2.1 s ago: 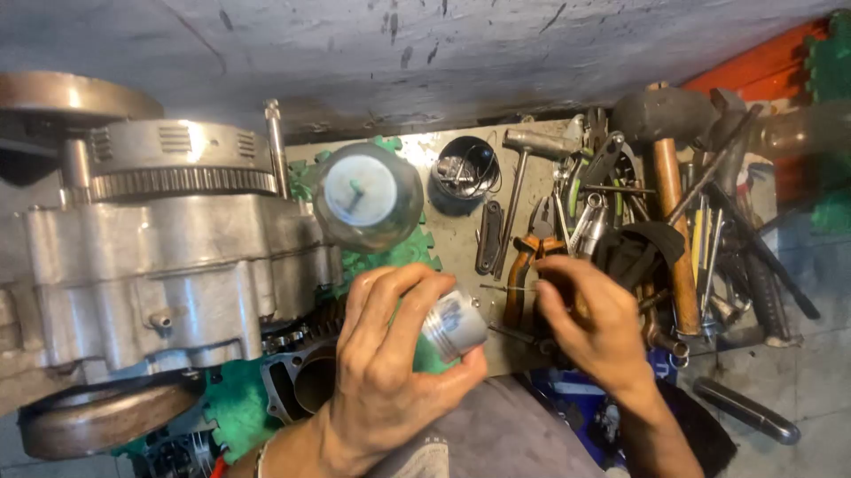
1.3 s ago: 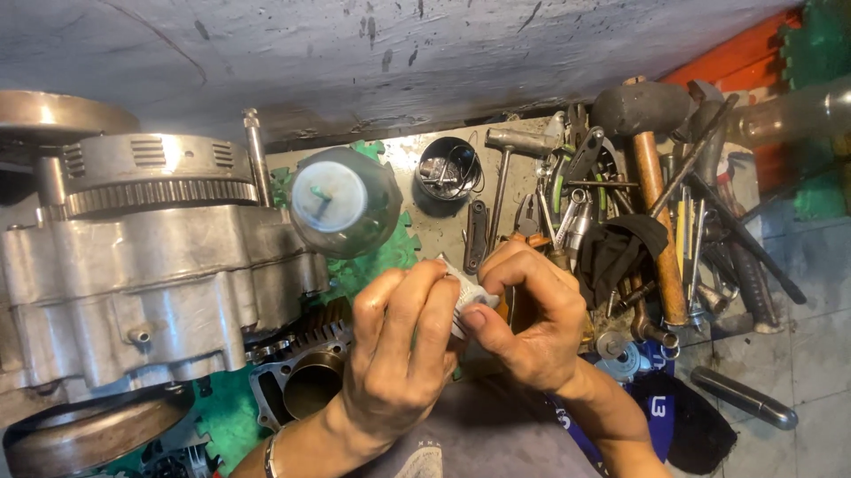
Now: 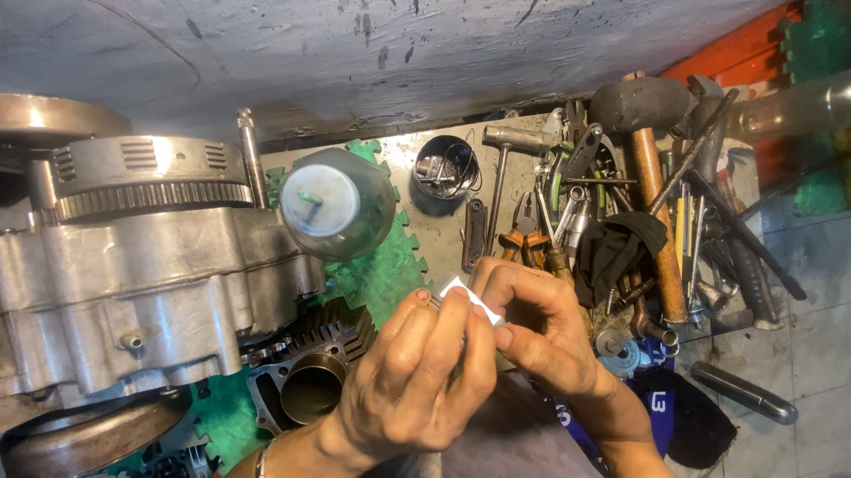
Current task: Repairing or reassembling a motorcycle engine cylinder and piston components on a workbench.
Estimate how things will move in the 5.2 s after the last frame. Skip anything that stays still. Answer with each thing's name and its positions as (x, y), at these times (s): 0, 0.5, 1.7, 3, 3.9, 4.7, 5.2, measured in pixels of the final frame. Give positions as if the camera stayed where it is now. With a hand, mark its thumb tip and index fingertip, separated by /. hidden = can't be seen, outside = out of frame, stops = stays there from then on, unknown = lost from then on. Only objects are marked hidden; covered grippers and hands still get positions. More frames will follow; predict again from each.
silver aluminium piston: (465, 305) (468, 322) (467, 336) (466, 328) (467, 321) (457, 345) (466, 348)
left hand: (466, 321)/(478, 308) (483, 357)/(445, 273) (434, 336)/(442, 316) (459, 336)/(436, 299) (454, 346)/(445, 277) (443, 397)/(477, 279) (449, 405)/(482, 288)
right hand: (502, 340)/(493, 329) (515, 335)/(496, 327) (507, 368)/(502, 357) (504, 355)/(487, 342) (490, 290)/(499, 307) (482, 343)/(483, 334) (496, 345)/(498, 353)

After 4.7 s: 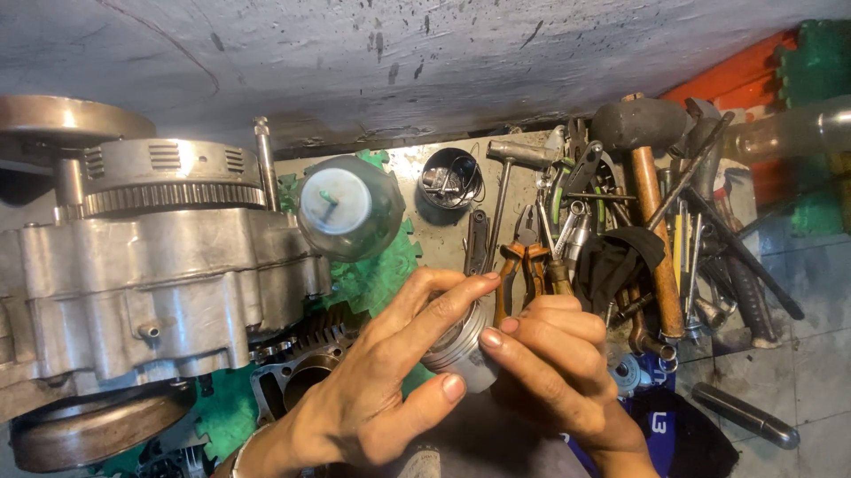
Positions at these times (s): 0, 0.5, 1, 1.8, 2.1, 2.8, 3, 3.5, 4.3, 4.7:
silver aluminium piston: (463, 344) (472, 348) (460, 334) (461, 329) (463, 331) (464, 330) (468, 328) (479, 325) (478, 327) (477, 340)
left hand: (449, 392)/(484, 281) (455, 401)/(488, 290) (462, 381)/(469, 272) (491, 368)/(457, 274) (486, 363)/(462, 275) (478, 374)/(464, 275) (480, 378)/(464, 265) (493, 381)/(464, 266) (492, 366)/(459, 274) (471, 389)/(461, 295)
right hand: (487, 344)/(488, 333) (500, 347)/(502, 353) (501, 329)/(508, 318) (490, 324)/(508, 322) (483, 315)/(501, 298) (467, 334)/(487, 292) (479, 319)/(492, 284) (491, 314)/(485, 290) (497, 333)/(484, 295) (474, 349)/(476, 380)

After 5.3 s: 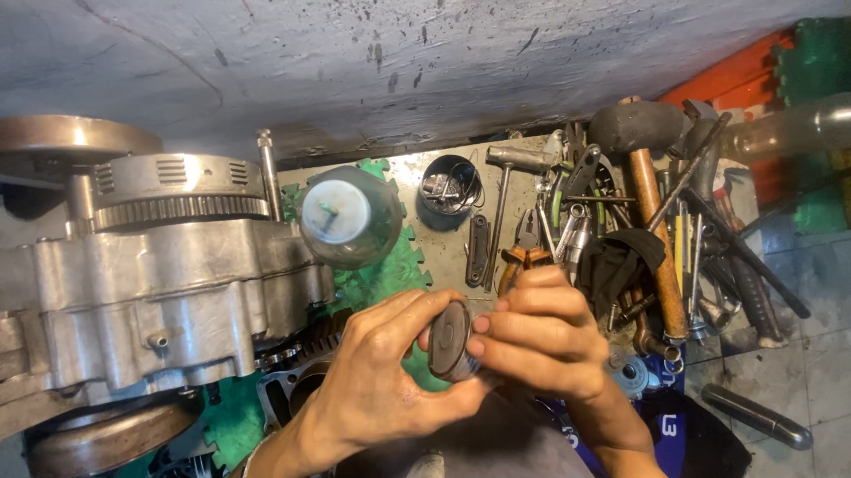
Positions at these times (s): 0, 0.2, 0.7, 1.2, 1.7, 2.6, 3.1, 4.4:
silver aluminium piston: (459, 343) (461, 328) (457, 327) (460, 341) (459, 351) (478, 334) (463, 347) (476, 352)
left hand: (475, 382)/(457, 297) (483, 365)/(455, 285) (439, 325)/(447, 278) (471, 374)/(473, 297) (486, 393)/(453, 287) (495, 385)/(449, 288) (466, 371)/(444, 302) (485, 376)/(471, 358)
right hand: (470, 346)/(472, 341) (478, 350)/(495, 303) (505, 338)/(499, 312) (501, 345)/(499, 331) (503, 361)/(508, 350) (506, 341)/(492, 296) (516, 379)/(479, 303) (512, 366)/(481, 313)

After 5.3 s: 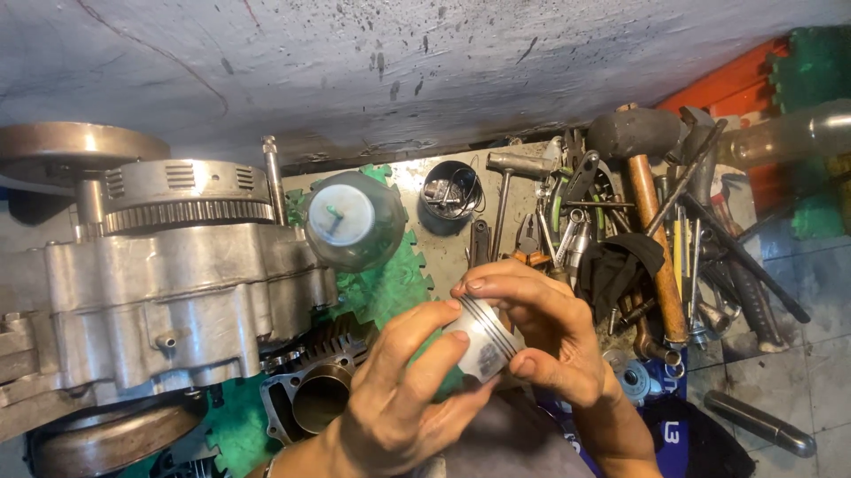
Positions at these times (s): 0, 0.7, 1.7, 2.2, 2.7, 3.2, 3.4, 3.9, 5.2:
silver aluminium piston: (481, 340) (471, 316) (452, 348) (455, 338) (490, 348) (490, 352) (490, 353) (487, 365) (450, 342)
black cloth rag: (620, 270) (620, 270) (620, 270) (582, 296) (519, 318) (495, 319) (507, 321) (508, 335) (518, 309)
left hand: (491, 376)/(460, 335) (467, 349)/(455, 333) (468, 372)/(439, 302) (499, 355)/(454, 301) (459, 365)/(478, 304) (465, 364)/(480, 304) (469, 370)/(489, 319) (466, 387)/(489, 339) (452, 348)/(436, 307)
right hand: (522, 366)/(477, 289) (496, 364)/(485, 274) (594, 260)/(622, 231) (633, 264)/(634, 271) (530, 351)/(501, 296) (482, 358)/(473, 305) (529, 363)/(486, 316) (536, 375)/(478, 319) (560, 352)/(569, 314)

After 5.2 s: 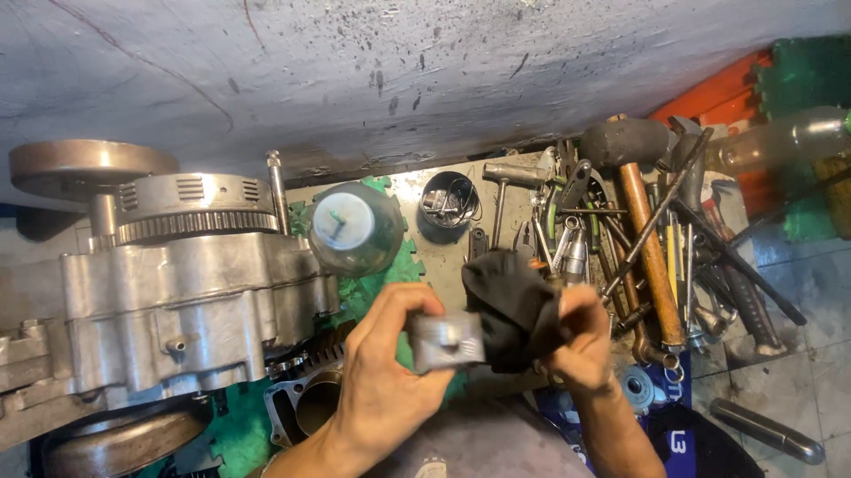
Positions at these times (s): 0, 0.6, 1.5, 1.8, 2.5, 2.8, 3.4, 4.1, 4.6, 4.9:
silver aluminium piston: (447, 341) hidden hidden (479, 398) (475, 332) (477, 324) (475, 341) (491, 344) (480, 352) (469, 332)
black cloth rag: (513, 309) (475, 325) (480, 358) (520, 336) (507, 310) (519, 300) (501, 297) (523, 333) (504, 339) (488, 320)
left hand: (450, 348)/(433, 307) (466, 376)/(477, 332) (495, 409)/(516, 369) (472, 432)/(457, 361) (482, 363)/(472, 333) (530, 405)/(493, 340) (529, 413)/(481, 339) (472, 358)/(473, 350) (466, 375)/(462, 365) (463, 367)/(462, 343)
right hand: (557, 353)/(565, 316) (468, 341)/(461, 318) (509, 414)/(465, 348) (499, 368)/(492, 324) (507, 370)/(469, 308) (517, 329)/(524, 271) (522, 286)/(511, 267) (510, 313)/(489, 278) (500, 388)/(474, 342) (493, 365)/(471, 341)

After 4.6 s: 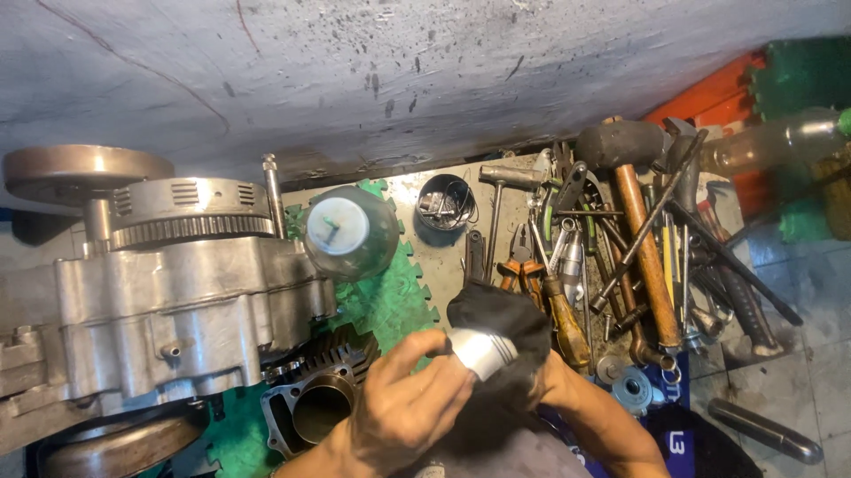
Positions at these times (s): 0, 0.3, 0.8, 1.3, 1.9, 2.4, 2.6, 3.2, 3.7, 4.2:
silver aluminium piston: (480, 352) (469, 332) (461, 371) (464, 333) (474, 381) (453, 318) (446, 319) (468, 344) (473, 365) (384, 317)
black cloth rag: (504, 339) (488, 319) (482, 357) (483, 324) (489, 338) (500, 304) (540, 270) (500, 313) (485, 333) (491, 309)
left hand: (467, 375)/(462, 365) (463, 367)/(462, 343) (445, 388)/(464, 383) (433, 348)/(440, 334) (463, 362)/(468, 332) (443, 337)/(439, 310) (430, 328)/(425, 291) (444, 360)/(440, 325) (447, 389)/(467, 381) (496, 356)/(499, 331)
right hand: (500, 387)/(474, 341) (493, 365)/(471, 341) (487, 350)/(462, 348) (464, 355)/(447, 317) (472, 331)/(479, 309) (522, 331)/(510, 274) (503, 321)/(504, 265) (505, 399)/(490, 388) (516, 342)/(467, 317) (495, 329)/(467, 306)

